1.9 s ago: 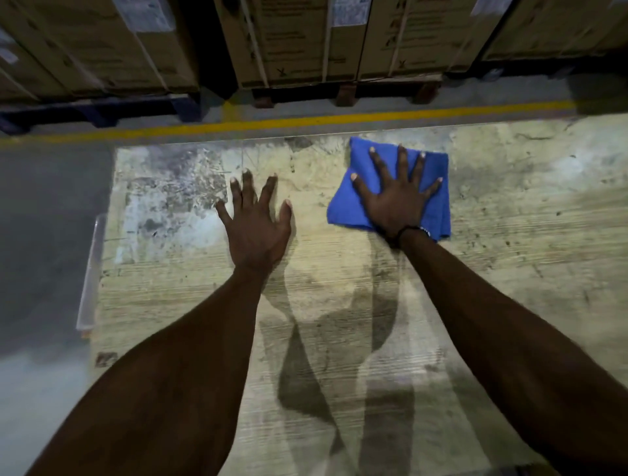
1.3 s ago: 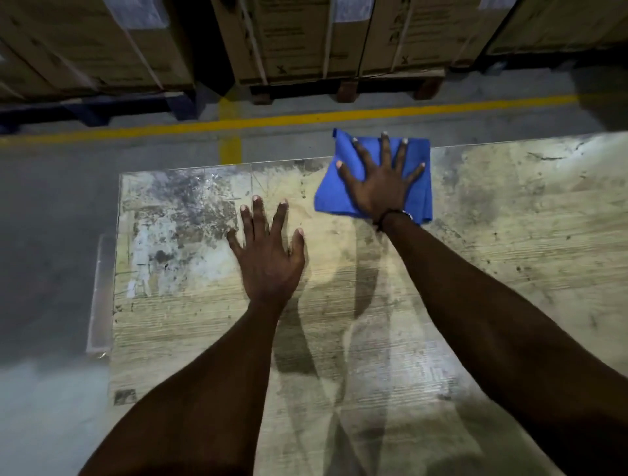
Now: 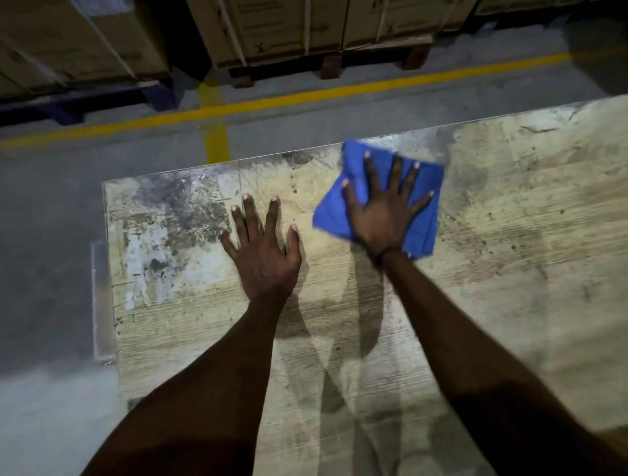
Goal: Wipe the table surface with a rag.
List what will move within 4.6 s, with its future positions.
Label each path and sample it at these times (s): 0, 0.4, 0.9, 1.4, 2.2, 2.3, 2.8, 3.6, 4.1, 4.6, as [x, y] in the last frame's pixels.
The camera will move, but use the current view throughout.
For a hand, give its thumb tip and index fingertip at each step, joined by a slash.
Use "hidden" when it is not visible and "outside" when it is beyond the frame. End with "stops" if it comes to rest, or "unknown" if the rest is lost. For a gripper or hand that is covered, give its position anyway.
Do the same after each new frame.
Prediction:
blue folded rag: [383, 198] [402, 166] [388, 214] [372, 269] [417, 233] [403, 265] [432, 301] [417, 397] [442, 360] [516, 368]
left hand: [288, 228]/[269, 199] [289, 228]/[269, 199] [289, 229]/[268, 200] [289, 229]/[270, 201] [289, 231]/[269, 205] [287, 234]/[268, 209] [315, 375]/[298, 343] [314, 373]/[298, 342] [315, 375]/[298, 343] [342, 383]/[321, 349]
right hand: [350, 184]/[376, 157] [368, 152]/[393, 128] [353, 202]/[380, 175] [333, 262]/[356, 228] [380, 225]/[406, 194] [366, 257]/[392, 225] [393, 296]/[417, 259] [374, 394]/[394, 351] [405, 352]/[429, 315] [476, 354]/[501, 319]

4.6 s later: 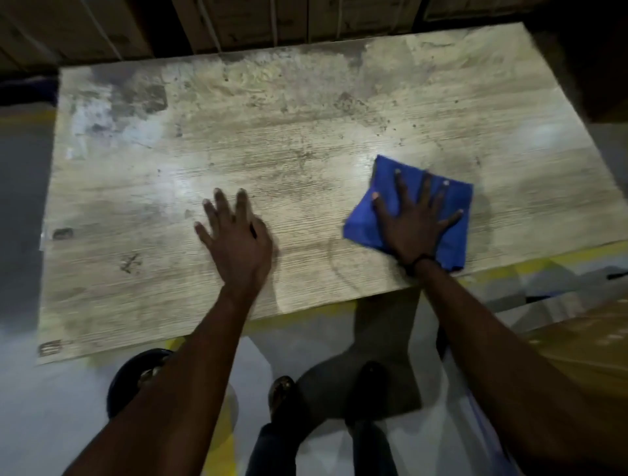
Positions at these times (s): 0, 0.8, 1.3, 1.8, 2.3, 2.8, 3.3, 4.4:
blue folded rag: [413, 214] [418, 233] [405, 205] [400, 141] [408, 85] [392, 59] [366, 63] [372, 83]
left hand: [252, 218]/[237, 193] [320, 154]/[308, 131] [321, 152]/[308, 129] [321, 152]/[309, 128] [307, 91]/[296, 73] stops
right hand: [375, 198]/[400, 175] [379, 232]/[394, 195] [367, 207]/[377, 172] [366, 138]/[379, 112] [376, 75]/[392, 58] [363, 50]/[378, 34] [335, 58]/[348, 38] [340, 81]/[353, 58]

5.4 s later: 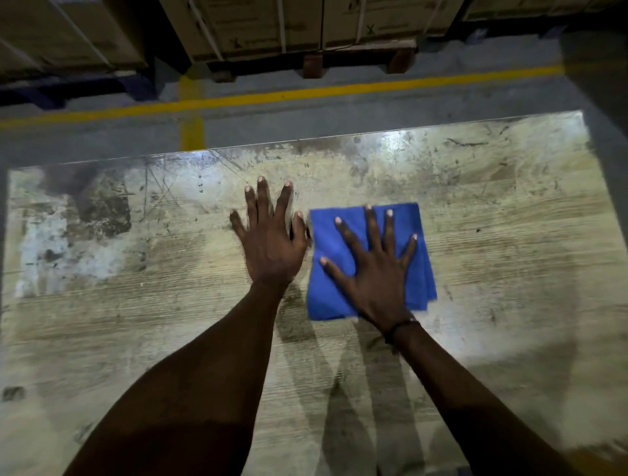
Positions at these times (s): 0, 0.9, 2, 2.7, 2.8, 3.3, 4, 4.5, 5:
blue folded rag: [369, 260] [416, 205] [470, 375] [548, 338] [520, 350] [540, 287] [516, 248] [522, 205] [500, 180]
left hand: [293, 215]/[283, 185] [294, 215]/[283, 186] [333, 344]/[316, 310] [406, 303]/[392, 269] [407, 292]/[392, 258] [406, 286]/[392, 252] [407, 254]/[391, 220] [397, 206]/[382, 174] [396, 206]/[384, 173]
right hand: [328, 260]/[348, 219] [378, 195]/[405, 165] [422, 368]/[443, 326] [511, 323]/[533, 290] [481, 339]/[504, 304] [505, 273]/[529, 243] [480, 237]/[503, 207] [485, 193]/[508, 162] [460, 173]/[477, 140]

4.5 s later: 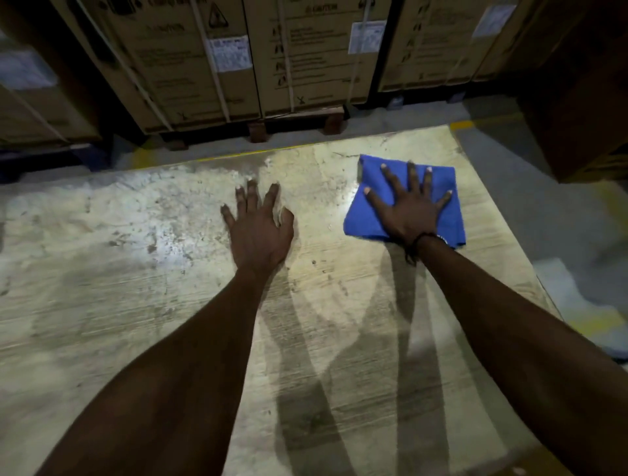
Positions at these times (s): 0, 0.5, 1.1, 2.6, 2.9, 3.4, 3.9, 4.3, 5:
blue folded rag: [405, 201] [382, 182] [379, 159] [387, 199] [361, 274] [375, 284] [408, 284] [459, 305] [489, 364]
left hand: [284, 210]/[271, 184] [284, 209]/[271, 182] [284, 209]/[272, 181] [286, 209]/[274, 183] [285, 210]/[273, 184] [286, 210]/[273, 187] [296, 243]/[280, 216] [317, 330]/[301, 293] [397, 298]/[384, 261]
right hand: [369, 192]/[386, 166] [345, 178]/[357, 151] [342, 150]/[359, 129] [348, 195]/[362, 166] [318, 278]/[329, 237] [334, 280]/[348, 241] [367, 277]/[387, 241] [413, 296]/[434, 260] [441, 352]/[467, 308]

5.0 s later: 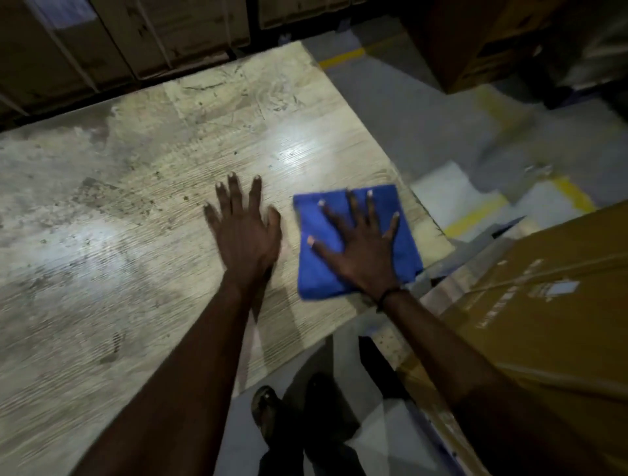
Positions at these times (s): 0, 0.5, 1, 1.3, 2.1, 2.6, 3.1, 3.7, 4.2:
blue folded rag: [354, 240] [383, 245] [382, 255] [394, 214] [356, 212] [321, 191] [294, 111] [259, 97] [276, 101]
left hand: [269, 209]/[253, 180] [267, 195]/[250, 168] [266, 195]/[250, 167] [266, 195]/[250, 167] [265, 193]/[249, 165] [222, 122]/[205, 102] [223, 123]/[204, 96] [222, 130]/[204, 100] [222, 125]/[203, 98]
right hand: [315, 243]/[330, 201] [344, 245]/[361, 204] [342, 255]/[360, 212] [358, 210]/[376, 174] [318, 220]/[323, 179] [283, 201]/[285, 162] [257, 109]/[268, 77] [223, 107]/[228, 75] [239, 103]/[248, 73]

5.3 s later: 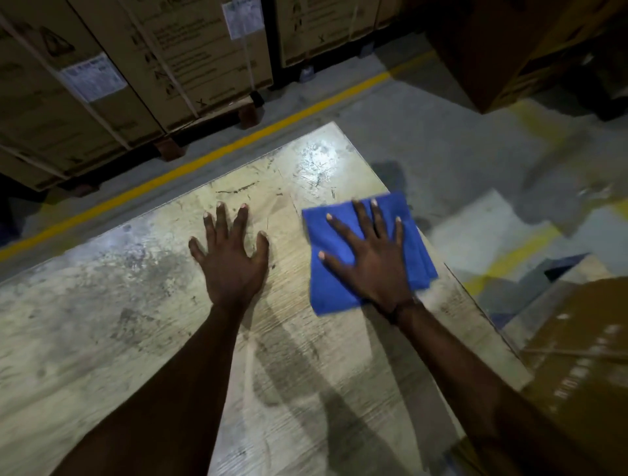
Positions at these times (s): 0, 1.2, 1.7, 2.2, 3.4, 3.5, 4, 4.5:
blue folded rag: [367, 252] [431, 353] [401, 342] [389, 311] [270, 227] [240, 261] [226, 211] [247, 206]
left hand: [260, 233]/[240, 207] [269, 282]/[248, 254] [278, 400]/[257, 362] [241, 412]/[214, 376] [174, 288]/[148, 262] stops
right hand: [325, 253]/[337, 214] [384, 351]/[399, 303] [354, 349]/[367, 300] [348, 314]/[358, 276] [239, 225]/[242, 201] [210, 264]/[202, 235] [194, 213]/[191, 187] [215, 207]/[216, 181]

